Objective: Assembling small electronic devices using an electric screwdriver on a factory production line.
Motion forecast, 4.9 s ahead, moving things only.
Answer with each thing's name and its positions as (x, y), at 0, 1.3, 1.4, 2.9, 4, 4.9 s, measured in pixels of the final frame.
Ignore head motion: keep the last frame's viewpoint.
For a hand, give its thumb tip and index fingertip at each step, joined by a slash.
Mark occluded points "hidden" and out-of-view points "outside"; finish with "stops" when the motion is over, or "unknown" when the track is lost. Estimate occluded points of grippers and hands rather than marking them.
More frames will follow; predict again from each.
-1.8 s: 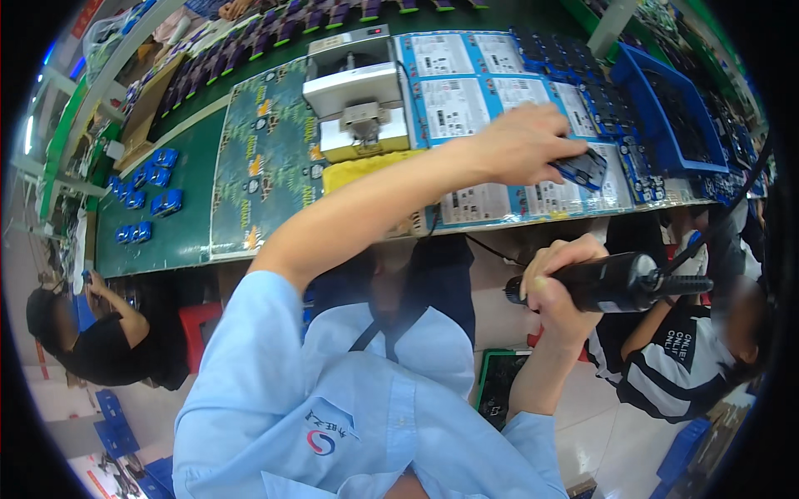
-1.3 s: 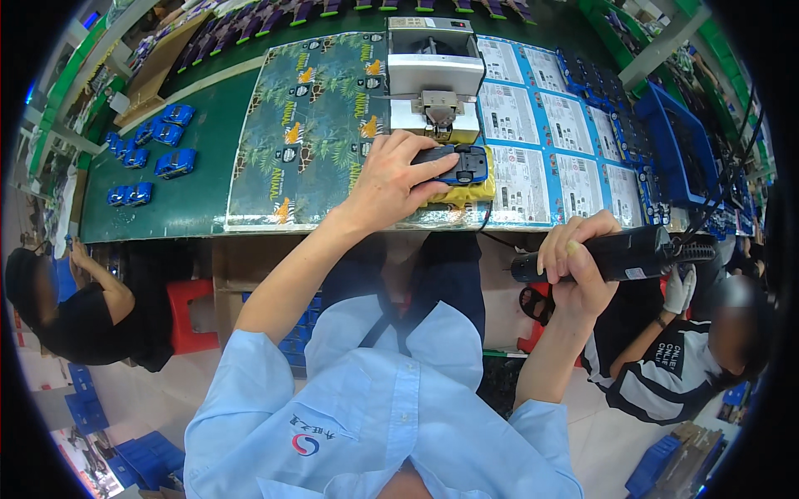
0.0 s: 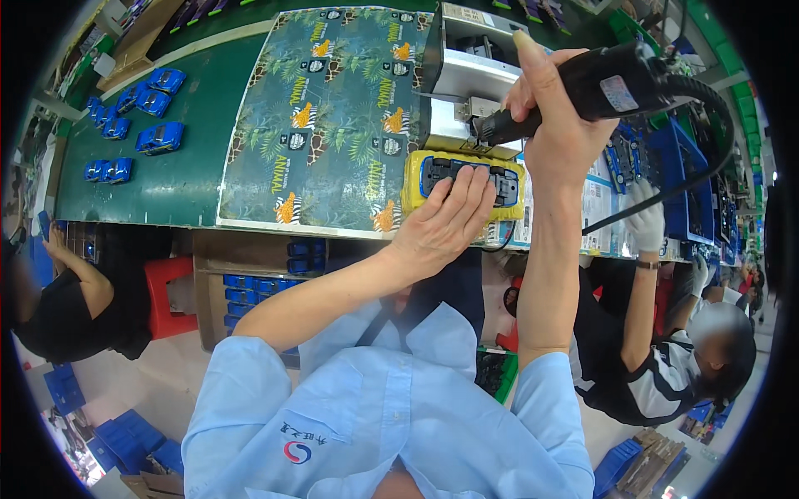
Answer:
black electric screwdriver: (581, 90) (611, 176) (610, 177) (529, 128) (524, 130) (621, 233)
blue toy car: (469, 182) (468, 181) (469, 182) (454, 177) (456, 179) (286, 158)
left hand: (466, 220)/(485, 185) (467, 218)/(484, 186) (468, 218)/(485, 186) (477, 220)/(489, 190) (469, 226)/(486, 199) (256, 172)/(274, 122)
right hand: (523, 53)/(537, 65) (567, 140)/(579, 154) (566, 143)/(581, 154) (467, 97)/(492, 104) (439, 122)/(461, 121) (620, 207)/(617, 206)

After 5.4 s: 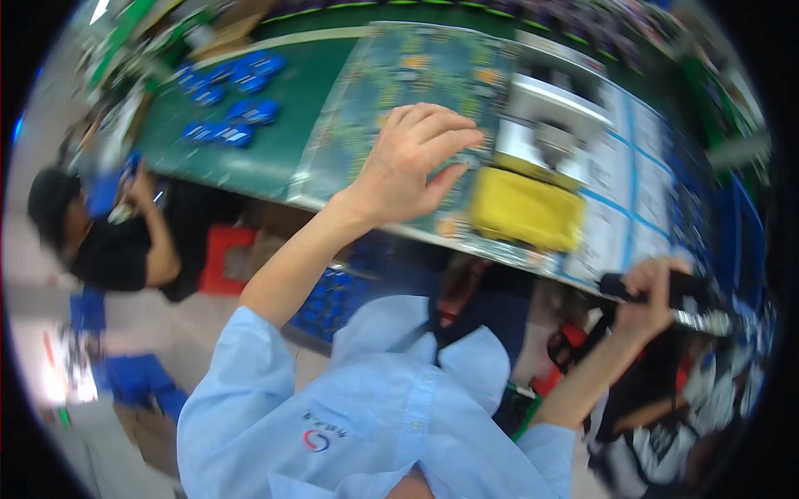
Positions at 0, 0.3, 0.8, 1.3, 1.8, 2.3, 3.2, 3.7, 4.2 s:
black electric screwdriver: (662, 289) (663, 310) (677, 332) (663, 322) (660, 182) (618, 113) (658, 201) (651, 210) (668, 206)
blue toy car: hidden (680, 216) (661, 226) (536, 202) (527, 203) stops
left hand: (448, 163)/(470, 135) (656, 203)/(676, 200) (642, 227)/(661, 210) (520, 225)/(535, 199) (518, 243)/(541, 209) (523, 244)/(545, 213) (519, 240)/(542, 212) (522, 240)/(543, 213) (521, 247)/(544, 212)
right hand: (655, 265)/(664, 261) (630, 285)/(644, 284) (654, 308)/(663, 305) (646, 298)/(651, 295) (638, 130)/(647, 130) (569, 76)/(584, 85) (629, 163)/(639, 176) (623, 176)/(639, 189) (672, 169)/(672, 169)

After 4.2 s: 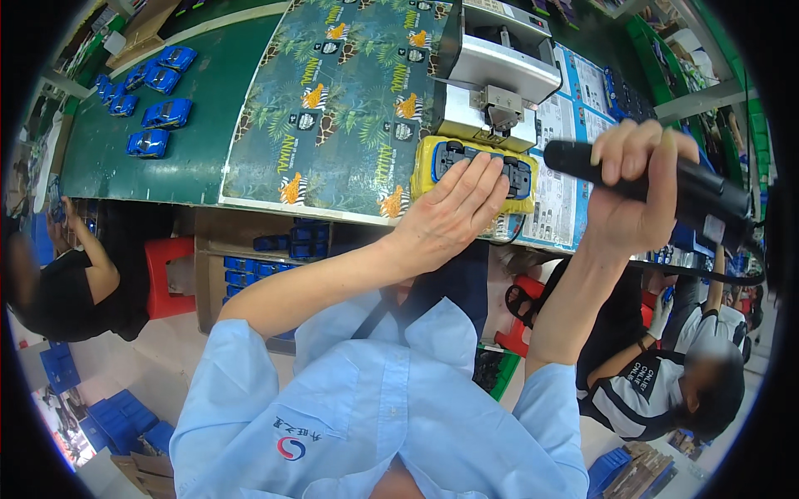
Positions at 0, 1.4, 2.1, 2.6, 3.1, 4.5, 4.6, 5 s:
black electric screwdriver: (649, 181) (519, 128) (530, 140) (592, 154) (530, 121) (531, 115) (566, 128) (623, 219)
left hand: (479, 219)/(501, 182) (485, 223)/(502, 199) (457, 208)/(458, 145) (456, 205)/(453, 142) (461, 197)/(449, 143) (461, 198)/(451, 146) (458, 195)/(452, 146) (501, 204)/(518, 162)
right hand: (654, 145)/(653, 144) (478, 105)/(494, 118) (451, 117)/(483, 122) (535, 121)/(547, 104) (440, 121)/(476, 115) (457, 129)/(483, 117) (497, 130)/(516, 114) (610, 194)/(619, 193)

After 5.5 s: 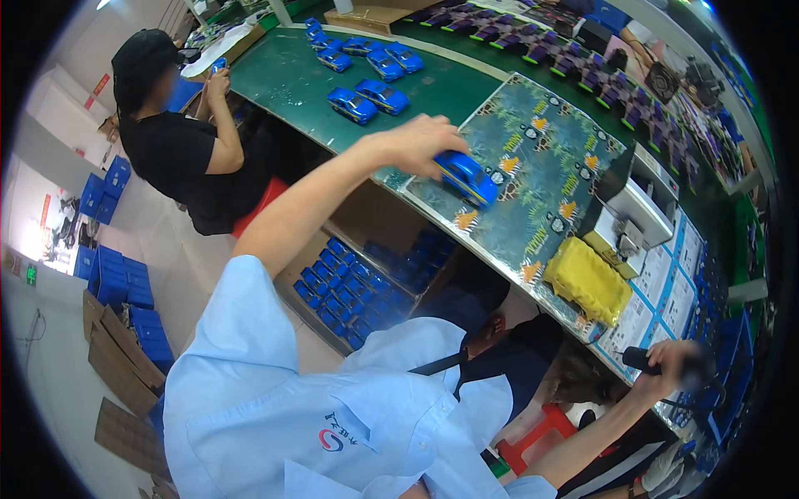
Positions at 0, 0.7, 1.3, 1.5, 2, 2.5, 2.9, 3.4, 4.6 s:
black electric screwdriver: (664, 364) (660, 378) (664, 439) (662, 429) (656, 417) (661, 397) (692, 279) (690, 241) (685, 312)
blue toy car: (466, 177) (344, 100) stops
blue toy car: hidden hidden (682, 325) (677, 329) (605, 279) (601, 284) (592, 284) stops
left hand: (436, 172)/(466, 151) (513, 182)/(535, 160) (677, 308)/(688, 311) (665, 319)/(680, 316) (583, 285)/(610, 277) (571, 318)/(606, 287) (577, 313)/(602, 293) stops
right hand: (677, 345)/(678, 344) (664, 360)/(671, 360) (646, 426)/(657, 420) (645, 421)/(656, 413) (649, 413)/(654, 403) (665, 388)/(667, 382) (689, 247)/(698, 251) (680, 209)/(683, 223) (681, 290)/(682, 302)

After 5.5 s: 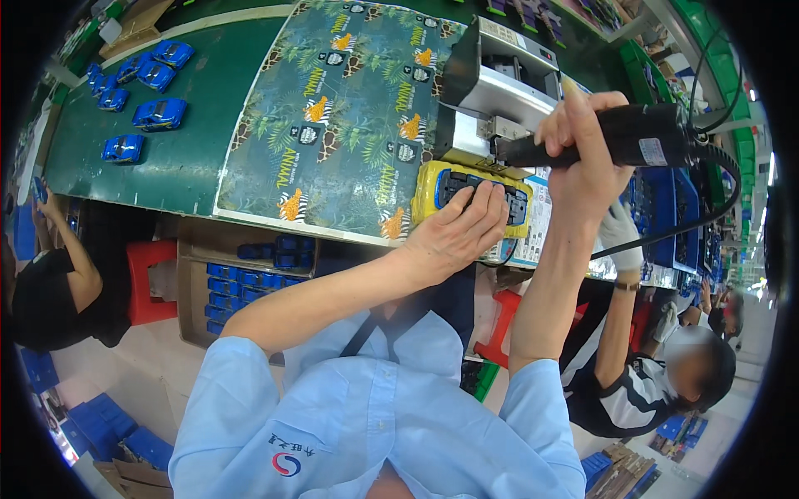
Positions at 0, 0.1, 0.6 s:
black electric screwdriver: (605, 138) (606, 173) (558, 170)
right hand: (566, 93)/(579, 105) (599, 123)/(598, 134) (505, 144)/(530, 152)

